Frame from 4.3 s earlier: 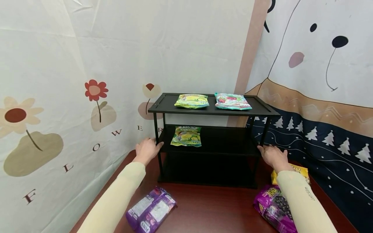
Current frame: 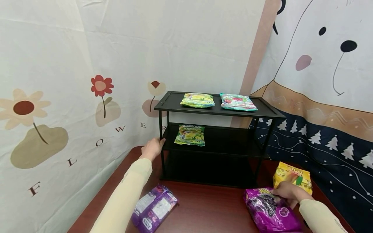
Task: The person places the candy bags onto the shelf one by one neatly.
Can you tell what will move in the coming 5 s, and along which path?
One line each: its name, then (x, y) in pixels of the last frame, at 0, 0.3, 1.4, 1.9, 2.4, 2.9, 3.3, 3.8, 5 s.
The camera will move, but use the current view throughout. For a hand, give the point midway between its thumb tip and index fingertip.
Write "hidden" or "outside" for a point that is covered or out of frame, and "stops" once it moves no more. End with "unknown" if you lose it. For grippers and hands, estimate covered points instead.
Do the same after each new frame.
purple grape candy bag: hidden (260, 208) (240, 205) (237, 205) (233, 203) (226, 196) (224, 189) (226, 175) (237, 143)

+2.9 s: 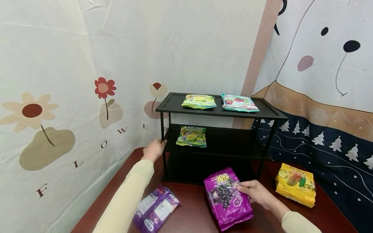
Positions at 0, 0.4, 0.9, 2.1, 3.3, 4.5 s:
purple grape candy bag: (228, 197) (225, 191) (228, 176) (238, 144) (236, 142) (237, 140)
right hand: (231, 189) (230, 183) (235, 169) (249, 139) (227, 151) (231, 153)

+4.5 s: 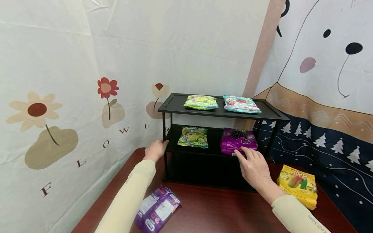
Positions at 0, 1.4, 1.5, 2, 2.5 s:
right hand: (232, 154) (228, 155) (228, 155) (236, 156) (252, 152)

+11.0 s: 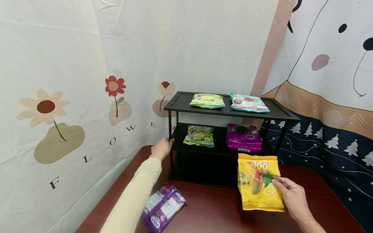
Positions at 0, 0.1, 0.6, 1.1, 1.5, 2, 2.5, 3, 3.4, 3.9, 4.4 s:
yellow mango candy bag: (259, 182) (258, 184) (251, 191) (247, 190) (244, 182) (243, 182) (242, 182) (242, 182) (242, 182) (242, 180) (242, 178)
right hand: (267, 178) (265, 180) (258, 186) (254, 184) (252, 178) unknown

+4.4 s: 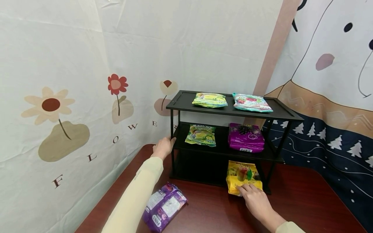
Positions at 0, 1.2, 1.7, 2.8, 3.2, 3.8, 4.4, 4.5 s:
yellow mango candy bag: (244, 177) (244, 173) (244, 173) (243, 170) stops
right hand: (235, 191) (232, 193) (235, 198) (232, 188) (231, 186) (232, 187) (238, 182) (239, 181)

